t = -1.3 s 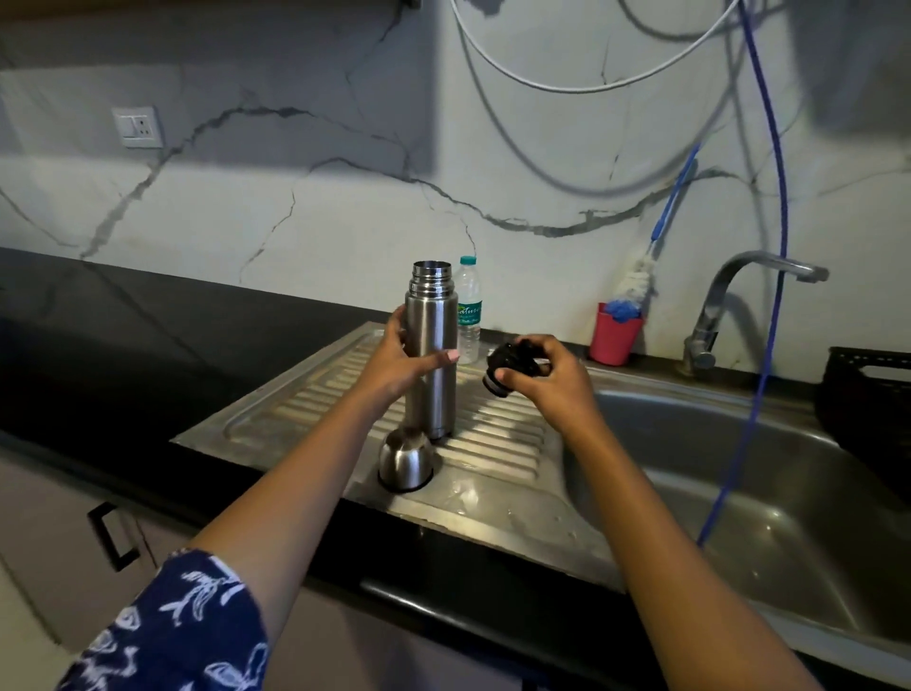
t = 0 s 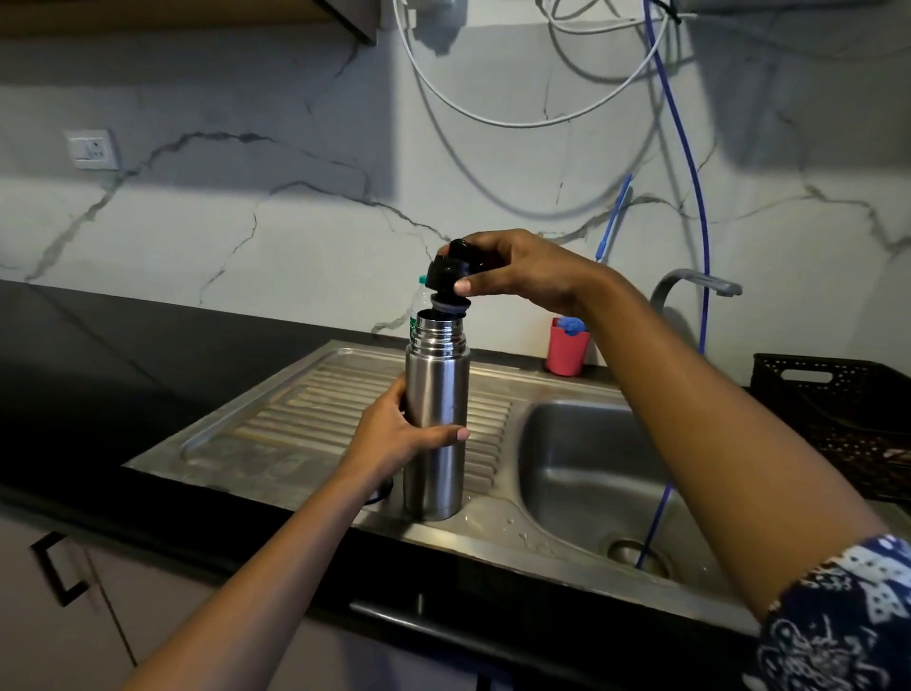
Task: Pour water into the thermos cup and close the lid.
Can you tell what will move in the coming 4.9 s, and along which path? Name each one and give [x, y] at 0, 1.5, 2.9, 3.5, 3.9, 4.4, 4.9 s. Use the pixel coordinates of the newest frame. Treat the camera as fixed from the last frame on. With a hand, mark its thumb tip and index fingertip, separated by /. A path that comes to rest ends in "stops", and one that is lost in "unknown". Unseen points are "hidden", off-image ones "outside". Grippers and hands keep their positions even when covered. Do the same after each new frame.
black thermos stopper: [453, 279] [436, 308] [436, 319] stops
right hand: [459, 288]/[442, 259] [396, 324]/[449, 304] [416, 321]/[408, 303] [385, 323]/[433, 313] [403, 345]/[398, 320] [460, 337]/[458, 319] [424, 330]/[434, 300]

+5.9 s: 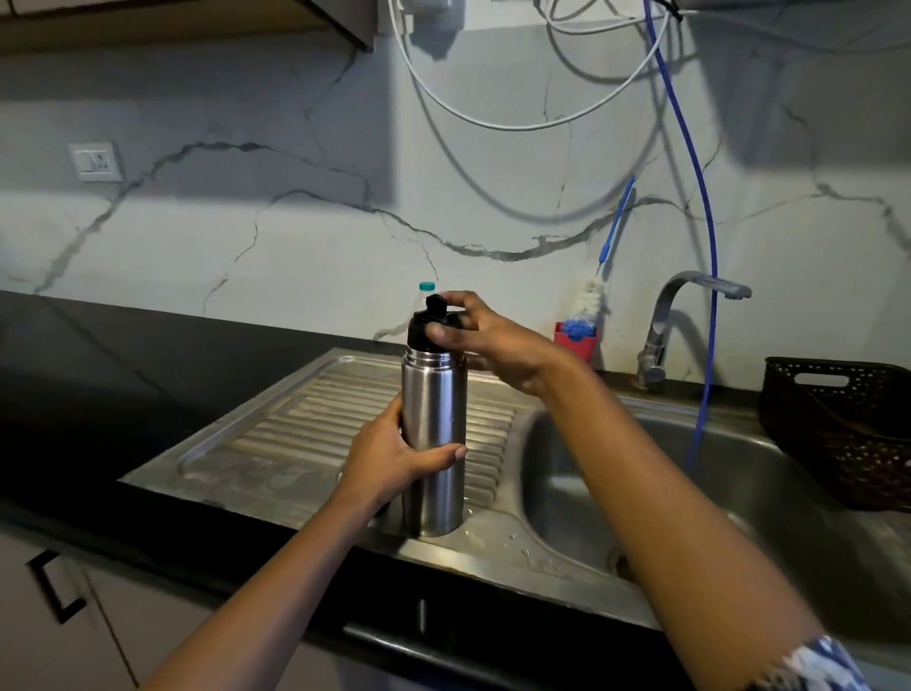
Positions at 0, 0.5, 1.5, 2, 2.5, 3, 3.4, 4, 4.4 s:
steel thermos cup lid: [347, 506] [347, 506] [347, 506] [347, 506] [347, 506] [347, 506] [344, 495] [407, 387] [433, 333]
left hand: [470, 453]/[432, 404] [467, 451]/[431, 402] [476, 444]/[418, 413] [461, 467]/[440, 410] [465, 468]/[438, 407] [317, 464]/[303, 435] [313, 482]/[303, 450] [396, 473]/[388, 429] [451, 486]/[442, 421]
right hand: [414, 334]/[427, 306] [422, 351]/[427, 321] [392, 336]/[429, 314] [439, 340]/[441, 304] [446, 341]/[437, 308] [464, 355]/[464, 307] [347, 487]/[339, 437] [413, 401]/[422, 300] [451, 349]/[420, 296]

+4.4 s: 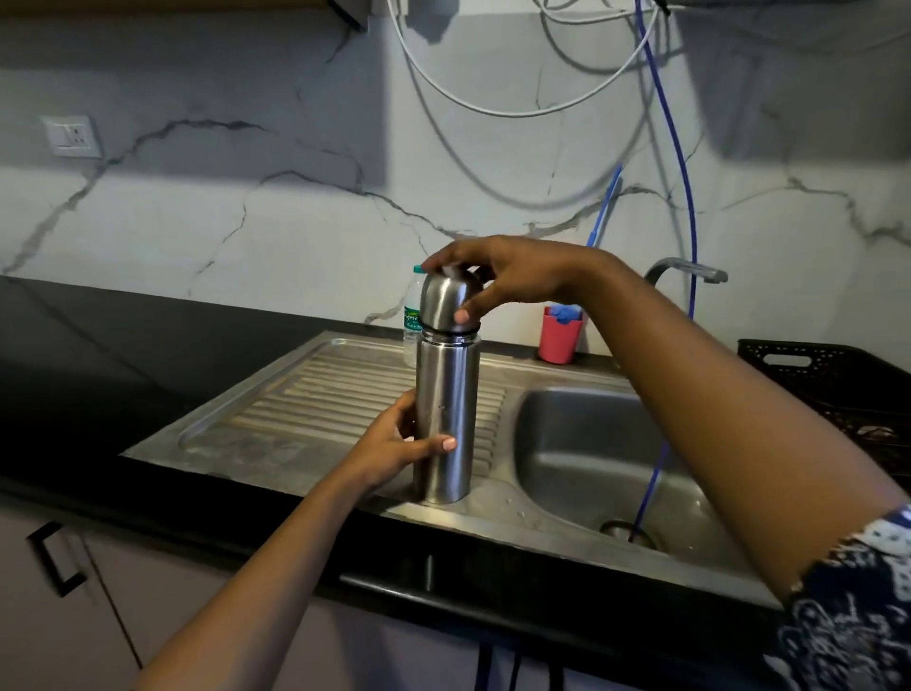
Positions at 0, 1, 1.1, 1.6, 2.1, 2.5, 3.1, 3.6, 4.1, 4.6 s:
stainless steel thermos body: [446, 417] [446, 417] [447, 418] [446, 417] [446, 418] [446, 419] [446, 419] [452, 423] [455, 423] [473, 316]
steel thermos cup lid: [450, 301] [451, 315] [450, 316] [450, 312] [450, 314] [451, 317] [449, 315] [458, 315] [462, 314] [483, 229]
left hand: [455, 451]/[443, 395] [463, 455]/[447, 400] [458, 451]/[445, 399] [461, 456]/[446, 402] [463, 455]/[445, 397] [462, 453]/[444, 396] [470, 448]/[443, 391] [451, 424]/[441, 393] [462, 459]/[446, 395] [475, 343]/[464, 303]
right hand: [458, 321]/[427, 273] [442, 320]/[437, 294] [420, 320]/[464, 298] [470, 319]/[426, 289] [434, 256]/[444, 272] [397, 267]/[474, 279] [406, 296]/[431, 285] [451, 333]/[441, 295] [452, 381]/[466, 333] [470, 277]/[483, 251]

